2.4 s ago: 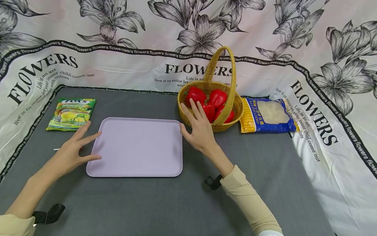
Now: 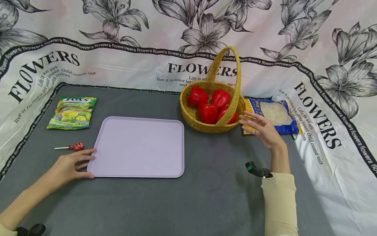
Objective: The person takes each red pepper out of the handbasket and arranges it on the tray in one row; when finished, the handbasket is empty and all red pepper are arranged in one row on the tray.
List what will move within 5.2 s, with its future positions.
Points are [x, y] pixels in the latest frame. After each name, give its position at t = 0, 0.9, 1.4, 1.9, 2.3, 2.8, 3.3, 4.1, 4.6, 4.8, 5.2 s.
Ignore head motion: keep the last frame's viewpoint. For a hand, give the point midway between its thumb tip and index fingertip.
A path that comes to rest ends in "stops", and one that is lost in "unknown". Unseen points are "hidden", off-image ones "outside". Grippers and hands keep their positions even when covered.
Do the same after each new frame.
right hand: [248, 117] [243, 107] [238, 100] [233, 97] [230, 97] [227, 94] [227, 94] [226, 96] [223, 98] stops

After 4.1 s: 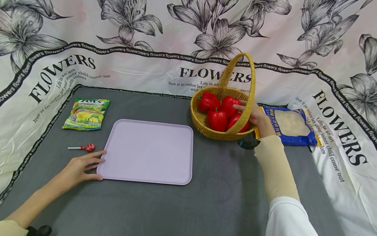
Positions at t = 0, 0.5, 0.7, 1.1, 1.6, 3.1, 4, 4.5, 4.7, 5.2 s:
red bell pepper: [230, 106] [229, 107] [230, 107] [230, 106] [232, 106] [247, 101] [262, 117] [261, 131] [258, 138] [243, 144]
right hand: [238, 102] [235, 104] [235, 103] [234, 104] [235, 103] [254, 99] [268, 114] [267, 129] [264, 135] [248, 142]

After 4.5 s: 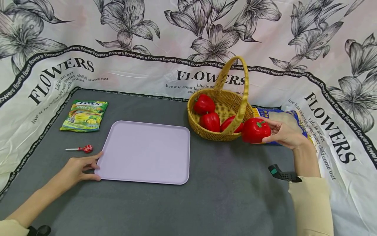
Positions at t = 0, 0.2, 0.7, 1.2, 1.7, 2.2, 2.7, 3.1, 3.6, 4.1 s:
red bell pepper: [256, 130] [253, 137] [238, 143] [218, 144] [205, 138] [195, 135] [182, 131] [173, 130] [162, 129] [153, 126]
right hand: [261, 128] [258, 134] [243, 141] [223, 140] [209, 135] [199, 132] [187, 127] [178, 127] [168, 125] [158, 123]

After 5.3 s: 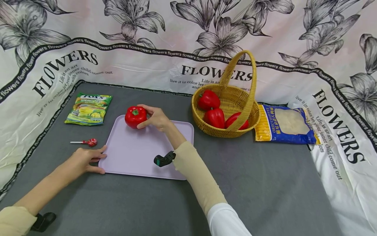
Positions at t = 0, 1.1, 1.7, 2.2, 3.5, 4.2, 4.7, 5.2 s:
red bell pepper: [135, 117] [125, 115] [123, 114] [119, 115] stops
right hand: [140, 115] [130, 112] [129, 112] [128, 113] [126, 114] [133, 112] [148, 108] [172, 97]

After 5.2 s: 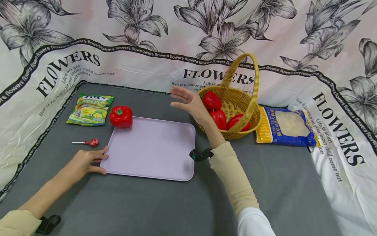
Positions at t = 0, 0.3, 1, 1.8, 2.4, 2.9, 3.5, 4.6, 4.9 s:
red bell pepper: [211, 102] [211, 102] [211, 102] [210, 101] [210, 99] [210, 99] [210, 98] [207, 94] [205, 95]
right hand: [176, 96] [193, 92] [212, 94] [211, 98] [211, 97] [214, 96] [212, 96] [209, 90] [208, 91]

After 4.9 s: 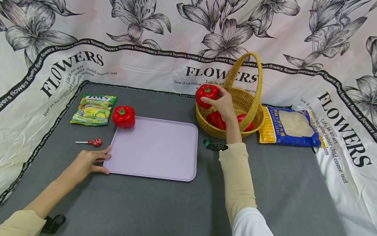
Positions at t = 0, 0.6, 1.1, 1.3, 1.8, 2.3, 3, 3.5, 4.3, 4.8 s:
red bell pepper: [207, 96] [201, 94] [191, 96] [184, 99] [171, 113] [162, 121] [158, 119] [152, 116] [146, 116] [146, 117]
right hand: [210, 91] [205, 89] [194, 92] [187, 97] [174, 109] [165, 118] [162, 116] [156, 113] [149, 113] [150, 113]

